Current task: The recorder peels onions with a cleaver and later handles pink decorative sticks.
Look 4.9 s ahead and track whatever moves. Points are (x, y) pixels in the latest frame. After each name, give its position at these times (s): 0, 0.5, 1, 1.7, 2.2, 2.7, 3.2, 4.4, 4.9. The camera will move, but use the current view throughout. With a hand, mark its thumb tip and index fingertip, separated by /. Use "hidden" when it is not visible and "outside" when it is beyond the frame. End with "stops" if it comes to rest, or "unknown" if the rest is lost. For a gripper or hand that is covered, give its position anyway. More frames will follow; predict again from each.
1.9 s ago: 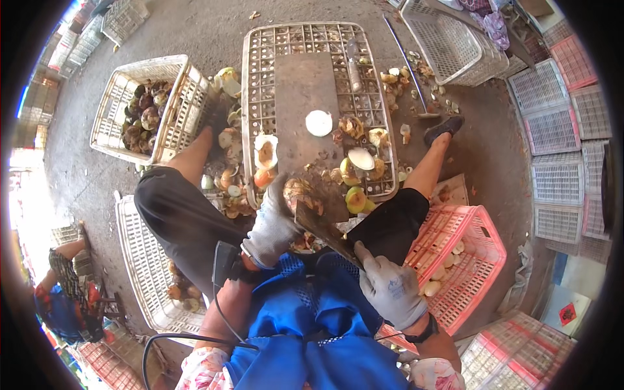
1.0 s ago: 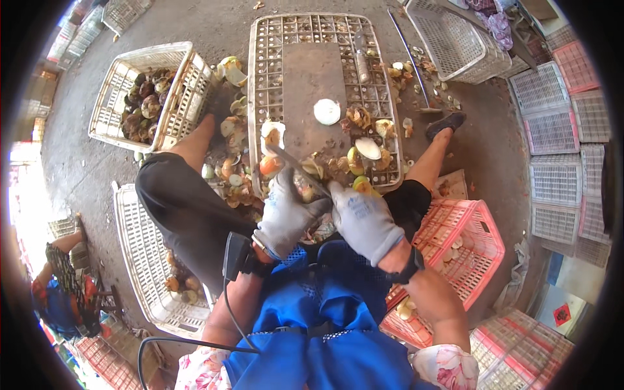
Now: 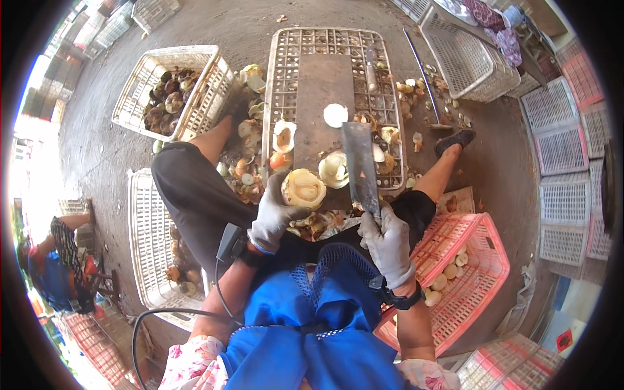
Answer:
steel cleaver: (360, 166) (354, 161) (359, 128) (366, 118) (377, 133) (358, 134) (377, 146) (342, 186) (328, 190)
brown onion with yellowish inside: (303, 189) (239, 122) hidden hidden hidden hidden hidden hidden hidden
orange-skinned green onion: hidden hidden hidden hidden hidden (156, 245) (291, 163) (315, 175) (318, 172)
left hand: (310, 210)/(293, 172) (251, 134)/(243, 122) (143, 243)/(140, 238) (203, 256)/(200, 250) (217, 234)/(225, 229) (147, 251)/(152, 237) (303, 187)/(288, 141) (325, 194)/(304, 162) (331, 189)/(311, 164)
right hand: (364, 215)/(365, 220) (355, 210)/(356, 212) (360, 159)/(361, 164) (370, 147)/(372, 154) (376, 169)/(377, 173) (352, 170)/(353, 176) (365, 186)/(363, 187) (369, 235)/(370, 218) (362, 241)/(364, 210)

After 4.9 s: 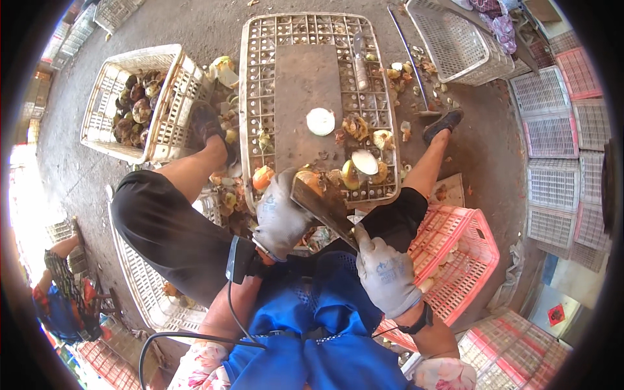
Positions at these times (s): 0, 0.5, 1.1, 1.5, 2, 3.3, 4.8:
steel cleaver: (320, 206) (306, 153) (333, 202) (319, 210) (313, 202) (382, 192) (322, 200)
orange-skinned green onion: (307, 184) (311, 187) (309, 198) (311, 191) (311, 194) (309, 186) hidden
left hand: (322, 203)/(299, 175) (318, 202)/(296, 169) (324, 218)/(285, 168) (319, 209)/(297, 174) (329, 212)/(307, 184) (293, 180)/(293, 174) (308, 192)/(299, 164)
right hand: (358, 257)/(360, 226) (336, 193)/(339, 185) (347, 250)/(350, 239) (362, 251)/(361, 226) (365, 237)/(363, 216) (356, 252)/(354, 246) (329, 243)/(335, 241)

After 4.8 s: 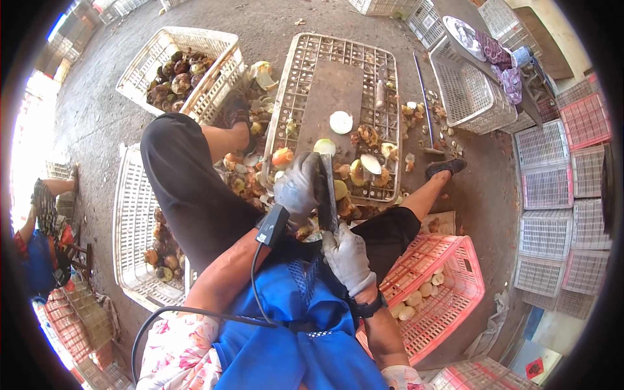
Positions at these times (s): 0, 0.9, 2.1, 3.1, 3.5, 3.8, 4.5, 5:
steel cleaver: (328, 192) (327, 190) (313, 192) (314, 191) (310, 190) (327, 193) (352, 199) (448, 226)
orange-skinned green onion: hidden hidden (312, 175) (310, 176) (308, 175) (308, 175) (344, 170) (456, 200)
left hand: (316, 184)/(315, 156) (317, 187)/(317, 159) (303, 183)/(294, 163) (303, 181)/(295, 164) (291, 181)/(291, 161) (294, 178)/(302, 159) (317, 169)/(311, 163) (320, 172)/(308, 162)
right hand: (326, 233)/(331, 234) (322, 233)/(329, 237) (321, 241)/(324, 224) (322, 241)/(326, 220) (320, 240)/(324, 220) (329, 233)/(330, 224) (361, 223)/(352, 222) (435, 259)/(434, 270)

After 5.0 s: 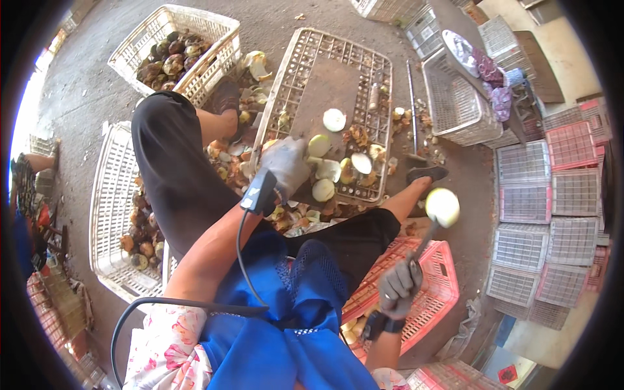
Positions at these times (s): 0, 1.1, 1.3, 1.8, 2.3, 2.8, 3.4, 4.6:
steel cleaver: (431, 230) (343, 90) (352, 90) (347, 93) (339, 88) (337, 129) (329, 189) (326, 139)
blotchy pale yellow onion: hidden (133, 259) (133, 259) (149, 247) (115, 216) (199, 97) (316, 134) (300, 152)
left hand: (309, 167)/(298, 156) (86, 177)/(88, 172) (138, 245)/(136, 241) (179, 255)/(173, 247) (164, 210)/(156, 199) (175, 109)/(187, 76) (325, 150)/(309, 113) (307, 175)/(292, 133)
right hand: (417, 261)/(417, 272) (333, 116)/(331, 123) (342, 113)/(339, 122) (342, 115)/(341, 119) (335, 110)/(331, 116) (343, 154)/(346, 149) (205, 219)/(191, 211) (338, 181)/(347, 166)

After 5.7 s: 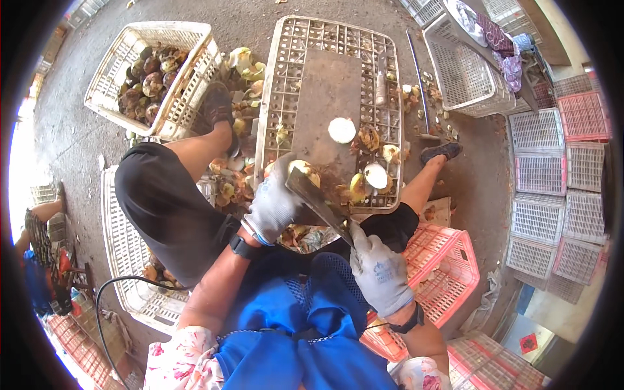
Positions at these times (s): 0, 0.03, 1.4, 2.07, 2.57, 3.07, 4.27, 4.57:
steel cleaver: (315, 198) (311, 193) (321, 201) (322, 173) (342, 195) (338, 188) (334, 193) (343, 192)
blotchy pale yellow onion: (303, 175) (302, 175) (309, 178) (313, 183) (315, 180) (313, 175) (318, 176) (328, 173)
left hand: (314, 194)/(294, 158) (312, 193)/(293, 159) (315, 202)/(297, 161) (322, 199)/(305, 161) (307, 180)/(300, 163) (302, 168)/(301, 163) (304, 178)/(304, 162) (302, 173)/(299, 160)
right hand: (354, 254)/(354, 224) (353, 251)/(353, 221) (356, 253)/(358, 232) (338, 203)/(340, 187) (336, 251)/(337, 247) (332, 245)/(335, 243) (335, 242)/(338, 243) (345, 239)/(344, 240)

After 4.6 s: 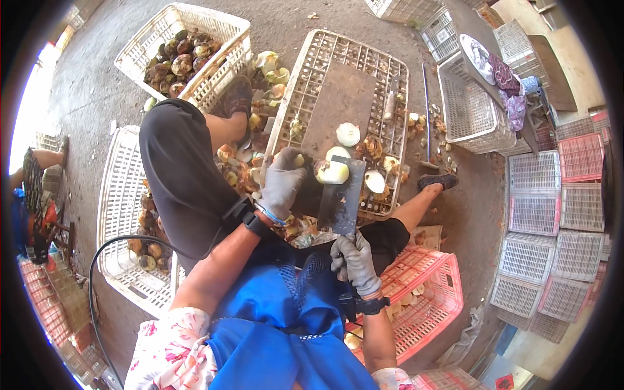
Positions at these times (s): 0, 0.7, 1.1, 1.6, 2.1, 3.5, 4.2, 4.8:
steel cleaver: (342, 193) (325, 193) (327, 194) (336, 194) (354, 195) (441, 300) (438, 84) (425, 107)
blotchy pale yellow onion: (331, 173) (321, 173) (314, 174) (322, 174) (348, 171) hidden hidden hidden
left hand: (307, 169)/(307, 156) (310, 192)/(315, 159) (308, 180)/(310, 166) (303, 168)/(309, 157) (327, 166)/(322, 163) (330, 173)/(327, 159) (416, 251)/(468, 222) (429, 250)/(472, 217)
right hand: (338, 238)/(337, 239) (317, 241)/(321, 244) (322, 240)/(325, 245) (328, 239)/(331, 243) (356, 236)/(345, 241) (416, 315)/(414, 314) (401, 102)/(400, 106) (407, 129)/(410, 130)

